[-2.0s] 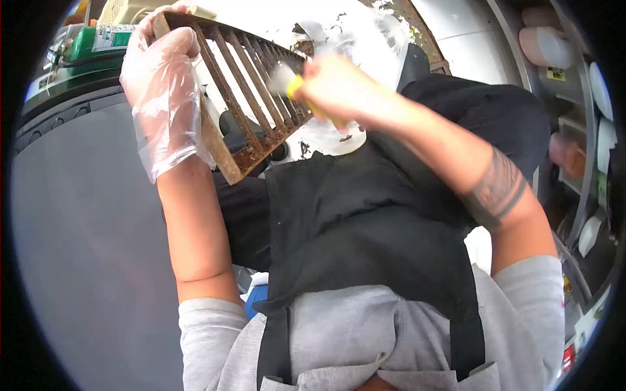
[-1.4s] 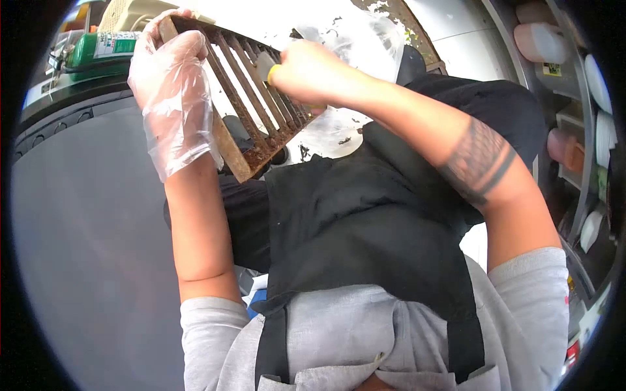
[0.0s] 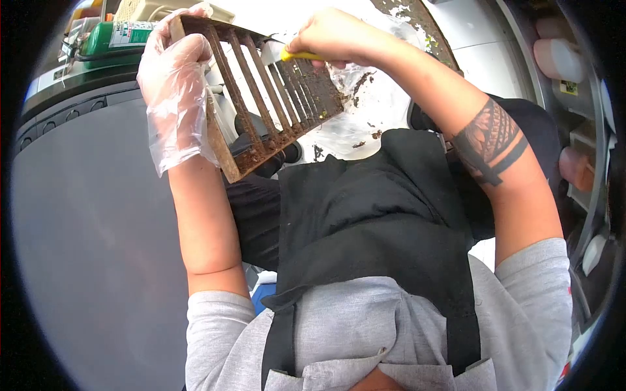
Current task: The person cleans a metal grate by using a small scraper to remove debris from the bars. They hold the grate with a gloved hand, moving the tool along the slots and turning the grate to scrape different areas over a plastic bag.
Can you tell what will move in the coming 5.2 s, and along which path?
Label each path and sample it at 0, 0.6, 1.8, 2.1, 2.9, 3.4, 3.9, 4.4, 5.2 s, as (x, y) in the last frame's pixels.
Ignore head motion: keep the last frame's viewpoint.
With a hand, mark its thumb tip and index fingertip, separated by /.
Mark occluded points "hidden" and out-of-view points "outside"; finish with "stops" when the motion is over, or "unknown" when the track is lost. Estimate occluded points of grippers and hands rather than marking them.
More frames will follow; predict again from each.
rusty metal grate: (270, 90) (266, 90) (255, 94) (257, 96) (260, 91) (248, 95) (258, 91) (266, 87) (259, 90)
yellow-handled scraper: (291, 54) (291, 42) (275, 41) (273, 43) (275, 38) (294, 66) (279, 49) (286, 46) (284, 51)
left hand: (194, 49)/(193, 11) (190, 51)/(191, 14) (178, 60)/(176, 28) (173, 66)/(173, 34) (177, 58)/(178, 25) (182, 63)/(180, 25) (188, 60)/(185, 25) (188, 58)/(188, 22) (192, 57)/(191, 20)
right hand: (291, 53)/(298, 58) (291, 28)/(295, 24) (276, 46)/(285, 36) (277, 51)/(284, 40) (279, 44)/(292, 29) (290, 60)/(297, 71) (277, 56)/(284, 50) (286, 53)/(289, 49) (288, 55)/(285, 42)

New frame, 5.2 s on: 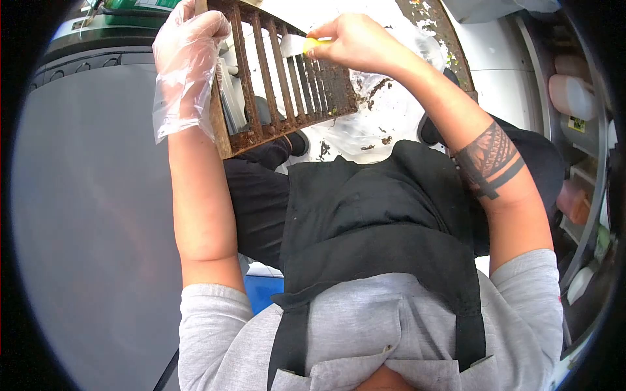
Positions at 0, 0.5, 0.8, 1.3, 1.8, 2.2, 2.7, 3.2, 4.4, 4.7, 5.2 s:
rusty metal grate: (282, 74) (284, 72) (294, 72) (287, 69) (289, 73) (291, 75) (298, 81) (291, 74) (299, 66) (300, 66) (295, 64)
yellow-handled scraper: (311, 45) (307, 27) (312, 29) (324, 28) (305, 38) (308, 51) (356, 60) (353, 104) (335, 109) (334, 115) (363, 84)
left hand: (221, 25)/outside (225, 25)/outside (225, 27)/outside (223, 21)/outside (218, 26)/outside (219, 29)/outside (225, 28)/outside (231, 28)/(220, 2) (242, 45)/outside (238, 44)/outside (246, 44)/outside
right hand: (315, 49)/(313, 36) (318, 25)/(322, 26) (331, 31)/(333, 31) (326, 33)/(338, 33) (302, 46)/(312, 67) (303, 50)/(322, 73) (354, 55)/(354, 71) (360, 112)/(360, 102) (345, 118)/(341, 110) (345, 121)/(344, 126) (370, 94)/(372, 88)

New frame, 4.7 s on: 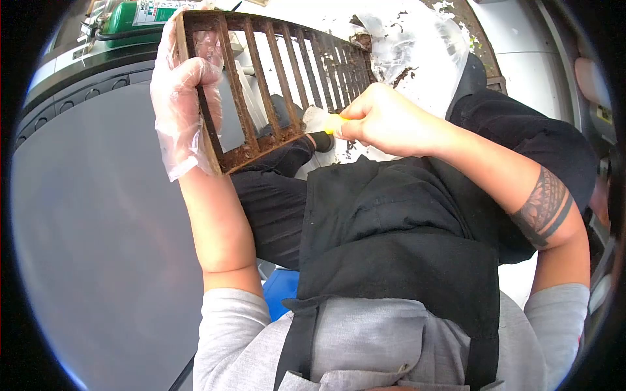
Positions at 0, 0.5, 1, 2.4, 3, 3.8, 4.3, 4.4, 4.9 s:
rusty metal grate: (286, 78) (275, 79) (272, 74) (272, 83) (259, 86) (255, 87) (257, 82) (257, 82) (263, 87)
yellow-handled scraper: (335, 124) (367, 85) (338, 102) (327, 118) (309, 106) (317, 119) (316, 120) (317, 119) (373, 34)
left hand: (212, 70)/(192, 8) (214, 72)/(193, 5) (215, 67)/(188, 4) (203, 76)/(186, 16) (208, 74)/(190, 8) (201, 74)/(180, 12) (196, 71)/(180, 15) (196, 73)/(179, 13) (197, 73)/(188, 9)
right hand: (346, 131)/(348, 135) (376, 96)/(379, 89) (350, 112)/(347, 99) (331, 124)/(324, 110) (327, 115)/(335, 111) (324, 127)/(317, 114) (319, 128)/(317, 116) (320, 125)/(316, 114) (373, 52)/(375, 32)

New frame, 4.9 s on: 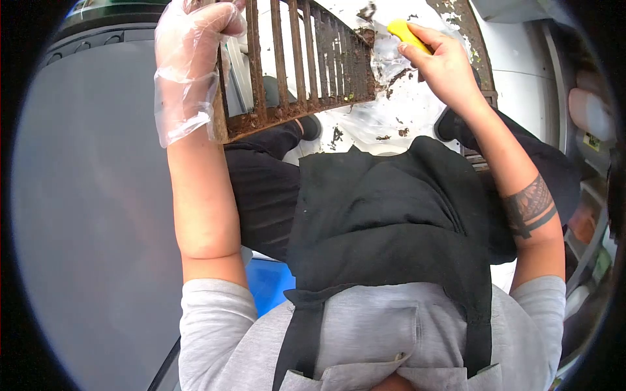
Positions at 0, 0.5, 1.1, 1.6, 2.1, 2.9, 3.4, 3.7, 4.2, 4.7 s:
rusty metal grate: (297, 55) (305, 74) (295, 73) (288, 79) (284, 81) (292, 76) (284, 77) (293, 83) (332, 92) (344, 94)
yellow-handled scraper: (400, 31) (370, 89) (367, 118) (342, 126) (340, 107) (333, 51) (333, 71) (355, 65) (377, 124) (372, 115)
left hand: (231, 21)/outside (263, 11)/outside (243, 17)/outside (220, 24)/outside (218, 30)/outside (225, 24)/outside (224, 24)/outside (240, 16)/outside (289, 1)/outside (309, 4)/outside
right hand: (399, 48)/(401, 30) (376, 87)/(379, 82) (370, 128)/(365, 114) (343, 135)/(341, 117) (338, 108)/(341, 91) (331, 63)/(335, 50) (332, 67)/(334, 59) (360, 73)/(360, 58) (386, 134)/(390, 122) (382, 126)/(385, 111)

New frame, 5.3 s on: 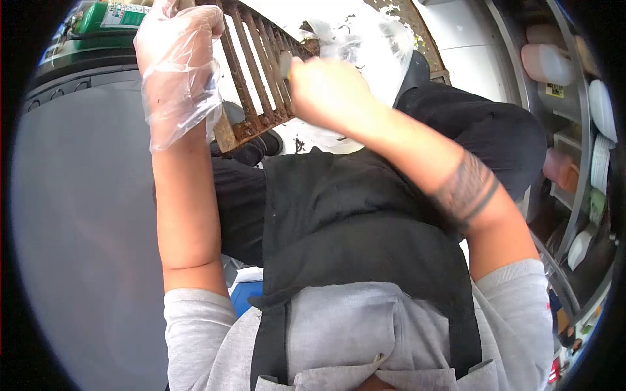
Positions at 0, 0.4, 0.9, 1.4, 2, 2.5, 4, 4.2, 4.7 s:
rusty metal grate: (261, 70) (257, 66) (264, 67) (259, 76) (242, 76) (240, 77) (233, 78) (233, 76) (238, 75)
yellow-handled scraper: (292, 70) (288, 52) (278, 44) (278, 47) (269, 36) (266, 35) (273, 48) (274, 47) (277, 37)
left hand: (215, 9)/outside (204, 20)/outside (204, 25)/outside (188, 40)/outside (168, 52)/(157, 15) (166, 56)/(158, 16) (175, 44)/(169, 2) (173, 43)/(166, 5) (181, 40)/(172, 0)
right hand: (306, 89)/(308, 81) (304, 76)/(305, 68) (291, 55)/(294, 50) (287, 48)/(286, 43) (277, 38)/(284, 31) (280, 37)/(284, 38) (268, 54)/(278, 48) (273, 52)/(281, 45) (282, 43)/(282, 38)

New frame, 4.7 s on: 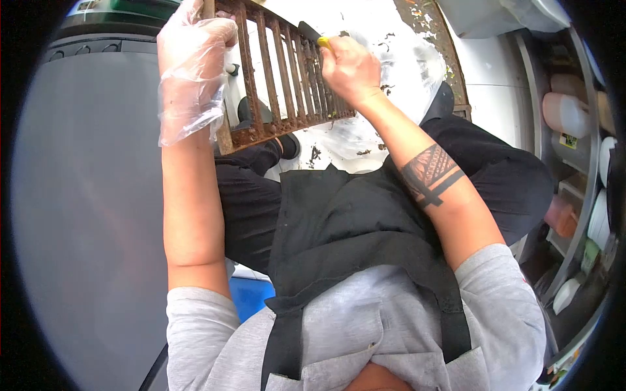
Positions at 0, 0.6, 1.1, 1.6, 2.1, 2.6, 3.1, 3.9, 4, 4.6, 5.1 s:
rusty metal grate: (285, 76) (291, 74) (297, 70) (296, 69) (294, 68) (297, 73) (296, 72) (283, 71) (284, 73) (291, 76) (302, 78)
yellow-handled scraper: (323, 42) (318, 31) (329, 28) (322, 39) (322, 43) (329, 37) (330, 39) (306, 38) (312, 49) (333, 58) (354, 119)
left hand: (232, 24)/outside (214, 34)/outside (217, 31)/outside (231, 25)/outside (226, 24)/outside (219, 27)/outside (231, 18)/outside (252, 9)/outside (252, 8)/outside (249, 18)/outside (247, 22)/outside
right hand: (326, 50)/(327, 44) (318, 37)/(319, 28) (329, 36)/(328, 28) (325, 43)/(330, 38) (324, 48)/(329, 42) (331, 43)/(330, 42) (338, 48)/(333, 49) (314, 47)/(318, 55) (312, 46)/(314, 54) (339, 52)/(341, 60) (363, 125)/(358, 110)

